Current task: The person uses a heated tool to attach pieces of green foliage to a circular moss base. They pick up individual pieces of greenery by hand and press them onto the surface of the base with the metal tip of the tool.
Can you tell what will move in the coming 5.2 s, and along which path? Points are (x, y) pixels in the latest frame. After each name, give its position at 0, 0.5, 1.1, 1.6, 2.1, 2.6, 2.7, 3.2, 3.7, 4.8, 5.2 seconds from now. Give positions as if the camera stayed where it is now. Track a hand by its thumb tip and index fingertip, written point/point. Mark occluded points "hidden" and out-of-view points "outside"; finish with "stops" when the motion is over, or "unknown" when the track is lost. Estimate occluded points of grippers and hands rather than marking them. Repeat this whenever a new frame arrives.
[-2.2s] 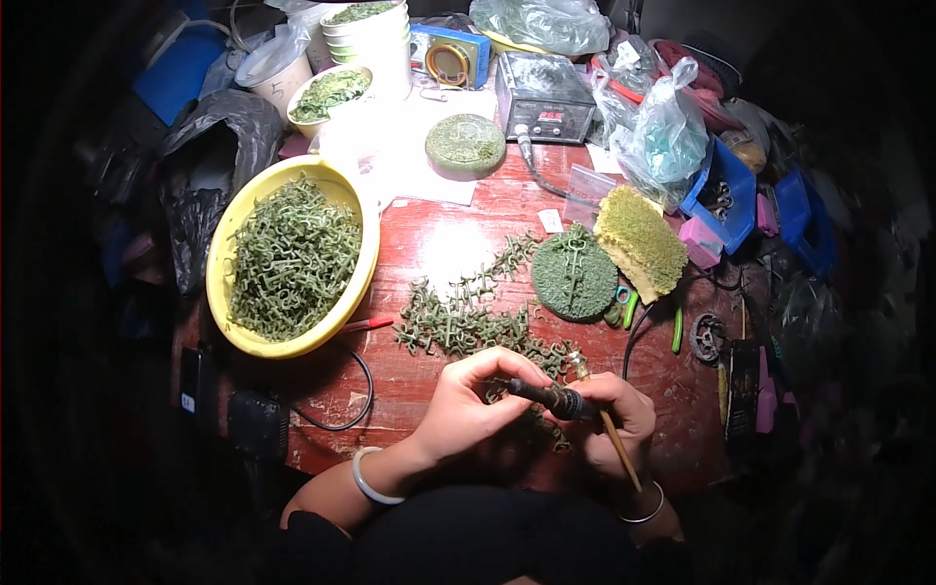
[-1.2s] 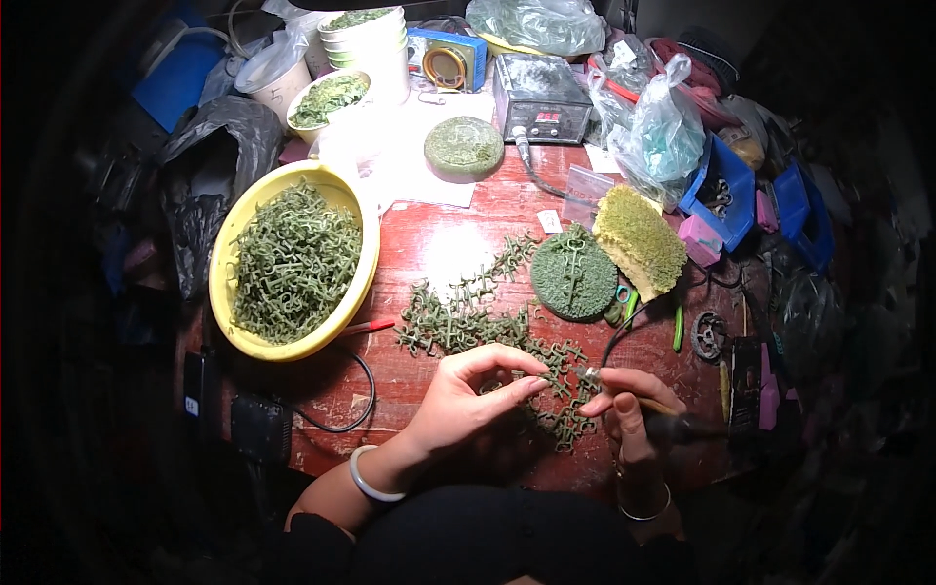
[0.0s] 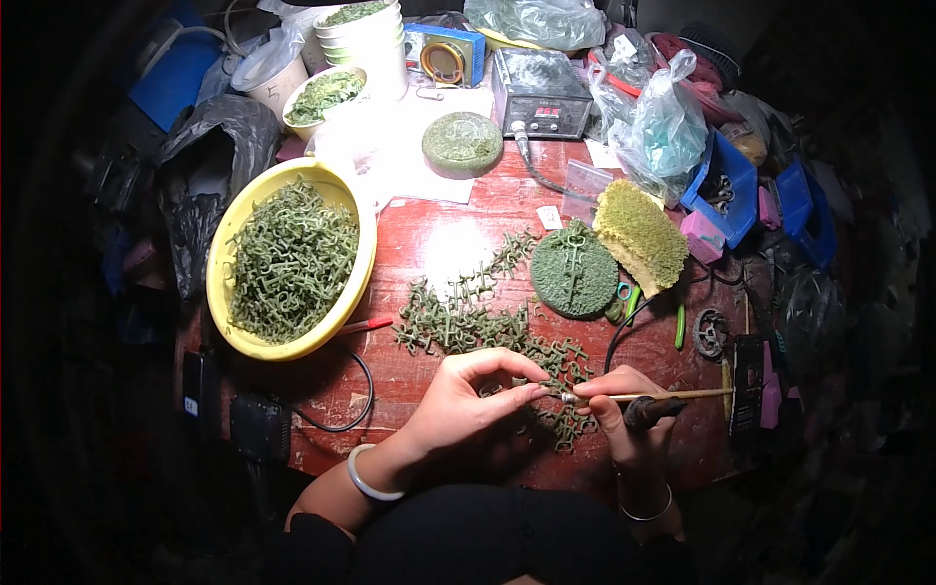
black soldering iron: (643, 412) (629, 415) (625, 418) (631, 420) (616, 425) (647, 401) (628, 389) (591, 362) (584, 367) (577, 381) (594, 371)
thin wooden-handled brush tool: (648, 396) (642, 403) (644, 407) (650, 408) (644, 413) (667, 407) (651, 406) (641, 416) (638, 419) (617, 417) (626, 409)
small green sprig piece: (554, 389) (549, 386) (549, 382) (551, 381) (550, 378) (542, 367) (537, 360) (508, 332) (502, 326) (553, 386) (556, 383)
left hand: (535, 392)/(543, 376) (533, 391)/(540, 375) (531, 387)/(538, 373) (533, 387)/(539, 372) (532, 387)/(537, 374) (529, 380)/(533, 363) (528, 374)/(528, 357) (495, 347)/(494, 328) (488, 342)/(486, 323) (538, 392)/(549, 380) (540, 404)/(547, 356)
right hand: (589, 398)/(584, 389) (579, 399)/(579, 388) (579, 398)/(577, 386) (586, 396)/(588, 381) (584, 394)/(584, 382) (603, 382)/(611, 365) (600, 385)/(614, 363) (588, 379)/(611, 367) (581, 385)/(604, 374) (562, 397)/(579, 379) (569, 389)/(590, 368)

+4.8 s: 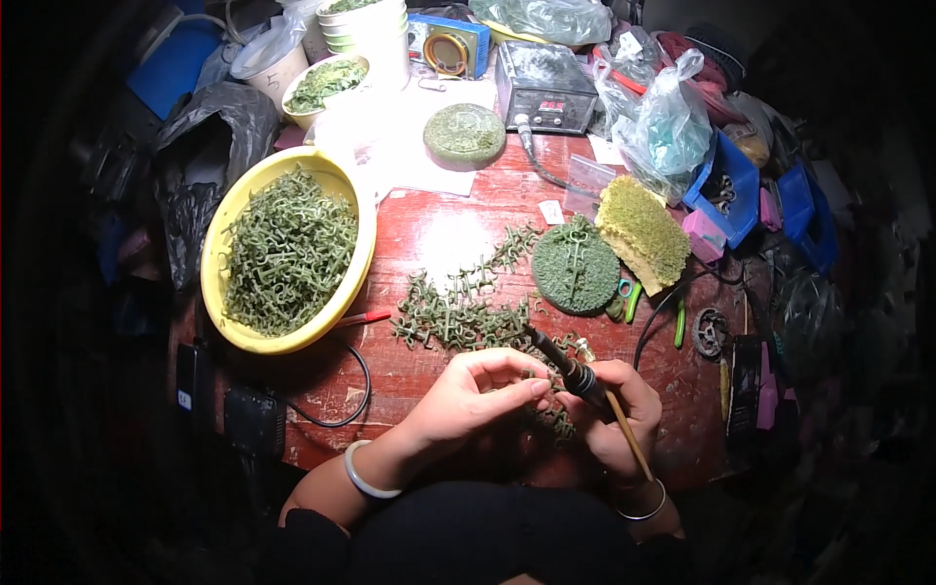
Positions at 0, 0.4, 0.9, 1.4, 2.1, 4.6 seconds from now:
black soldering iron: (579, 379) (596, 368) (589, 369) (581, 373) (626, 432) hidden
thin wooden-handled brush tool: (619, 415) (628, 408) (626, 409) (622, 411) (639, 415) hidden
left hand: (539, 389)/(550, 377) (541, 402)/(549, 353) (542, 399)/(552, 369) (538, 394)/(550, 377) (529, 383)/(531, 366) (534, 384)/(540, 365)

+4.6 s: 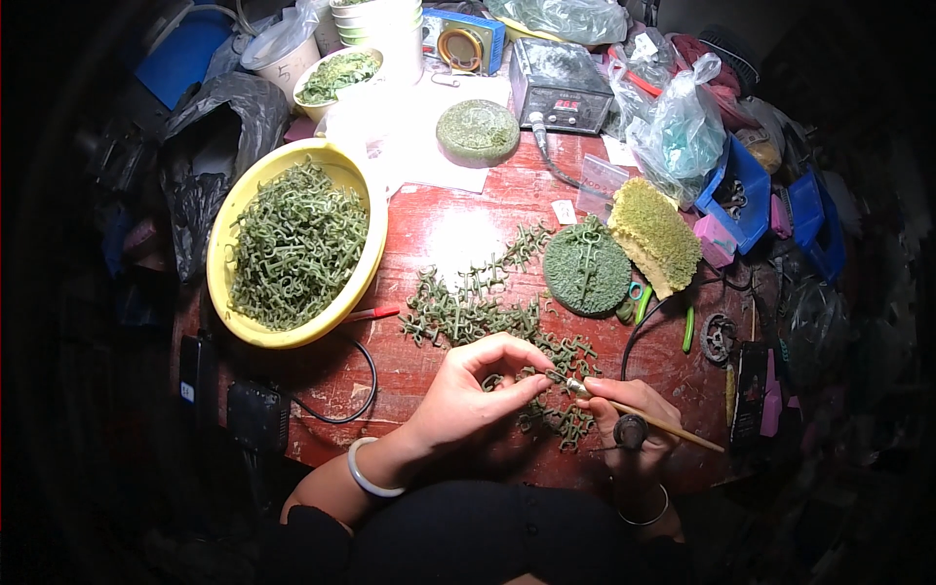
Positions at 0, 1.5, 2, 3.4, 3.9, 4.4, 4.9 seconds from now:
black soldering iron: hidden (629, 437) hidden (752, 390) (783, 401) (779, 419) (780, 414)
thin wooden-handled brush tool: hidden (648, 423) hidden (753, 418) hidden hidden hidden
small green sprig piece: (556, 377) (559, 379) (561, 380) (544, 371) (538, 368) stops
left hand: (543, 385)/(549, 366) (546, 388)/(551, 370) (547, 391)/(551, 371) (530, 380)/(532, 359) (526, 375)/(526, 355) stops

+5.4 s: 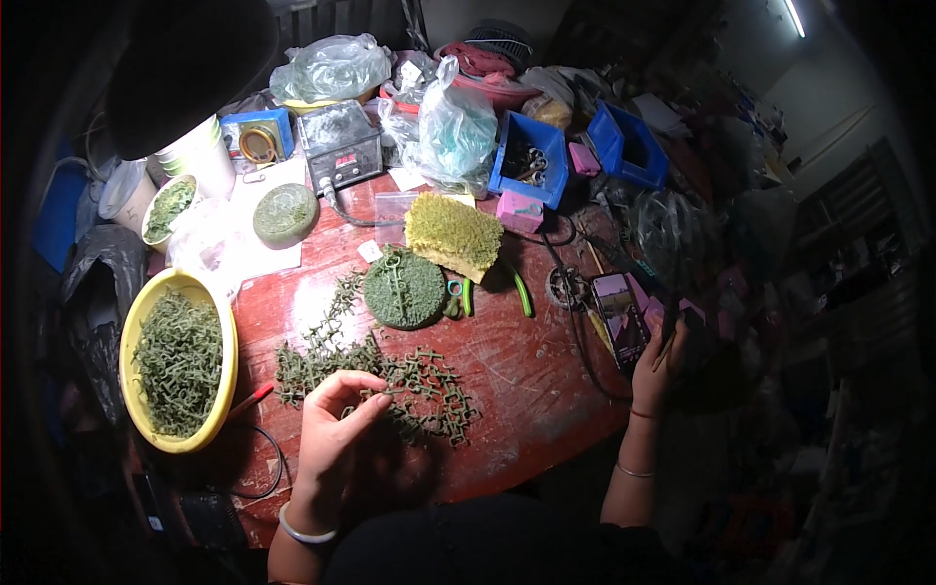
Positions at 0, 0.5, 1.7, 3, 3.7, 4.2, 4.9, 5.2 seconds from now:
black soldering iron: (670, 316) (665, 318) (437, 357) (407, 395) (416, 377) (419, 380) (485, 378) (481, 383)
thin wooden-handled brush tool: hidden hidden (478, 341) (471, 385) (474, 373) (476, 373) (498, 363) (498, 366)
small green sprig piece: (392, 392) (392, 392) (406, 407) hidden (397, 404) (404, 402) (408, 377) (410, 378)
left hand: (384, 402)/(379, 386) (381, 402)/(375, 386) (397, 425)/(395, 407) (381, 412)/(377, 395) (400, 416)/(381, 378) (395, 413)/(392, 395) (398, 393)/(396, 376) (400, 393)/(397, 378)
right hand: (658, 327)/(667, 313) (650, 330)/(658, 315) (433, 368)/(426, 370) (421, 397)/(409, 375) (421, 392)/(416, 362) (418, 399)/(412, 370) (442, 378)/(436, 366) (447, 379)/(438, 367)

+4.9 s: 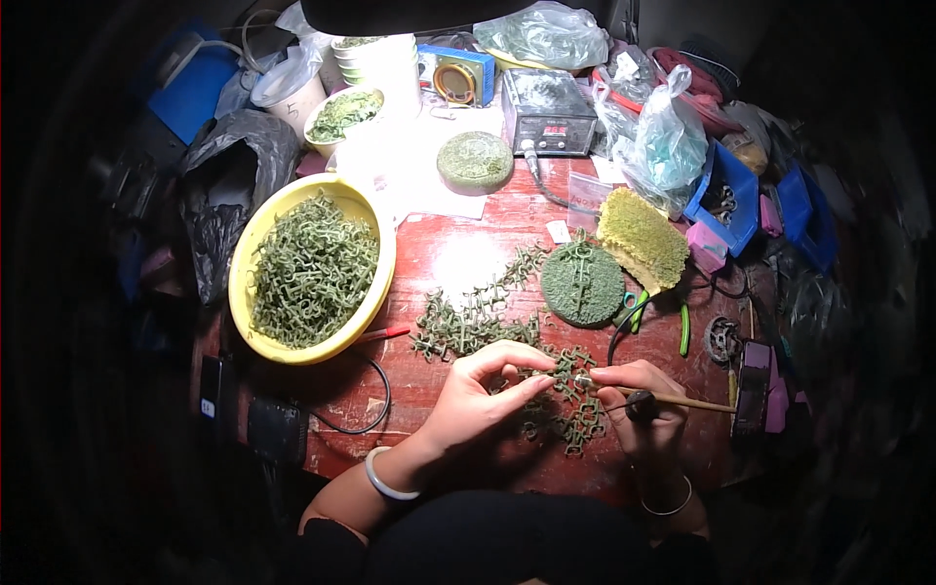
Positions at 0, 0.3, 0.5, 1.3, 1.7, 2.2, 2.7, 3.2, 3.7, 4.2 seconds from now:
black soldering iron: (641, 405) (633, 409) (635, 404) (623, 410) (625, 412) (624, 414) (642, 400) (607, 393) (633, 382) (782, 384)
thin wooden-handled brush tool: (658, 396) (656, 398) (657, 396) (650, 398) (651, 398) (652, 400) (666, 400) (647, 403) (659, 391) (777, 433)
left hand: (544, 385)/(549, 368) (546, 386)/(551, 370) (546, 386)/(551, 370) (547, 392)/(555, 376) (548, 393)/(554, 377) (550, 395)/(555, 378) (551, 392)/(557, 375) (539, 378)/(553, 381) (516, 354)/(526, 367) (497, 346)/(497, 332)
right hand: (600, 390)/(599, 376) (601, 391)/(599, 377) (603, 389)/(600, 375) (598, 396)/(591, 388) (591, 397)/(593, 390) (601, 396)/(597, 386) (601, 387)/(604, 373) (583, 394)/(593, 376) (596, 384)/(607, 367) (745, 377)/(750, 354)

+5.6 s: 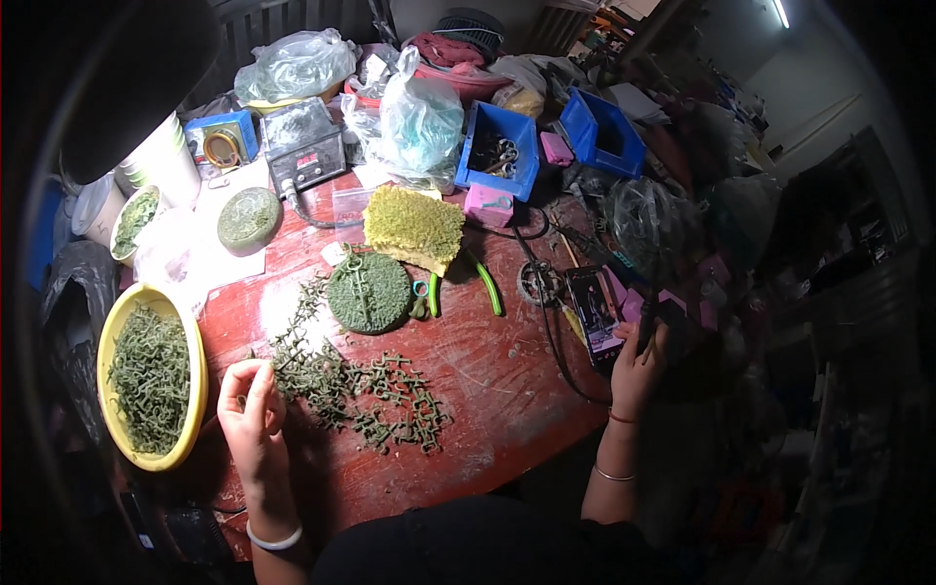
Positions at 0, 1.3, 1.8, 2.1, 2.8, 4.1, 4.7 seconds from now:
black soldering iron: (648, 314) (622, 311) (362, 372) (373, 362) (370, 361) (360, 392) (363, 381)
small green sprig piece: (273, 361) (306, 380) (333, 387) (341, 397) (327, 389) (360, 412) (366, 408)
left hand: (264, 370)/(261, 368) (287, 376)/(281, 370) (324, 394)/(320, 385) (330, 404)/(329, 393) (324, 402)/(319, 391) (342, 416)/(334, 404) (357, 420)/(346, 401)
right hand: (636, 324)/(639, 317) (613, 330)/(614, 320) (420, 390)/(399, 358) (418, 382)/(406, 352) (417, 382)/(400, 354) (381, 416)/(384, 385) (386, 408)/(389, 380)

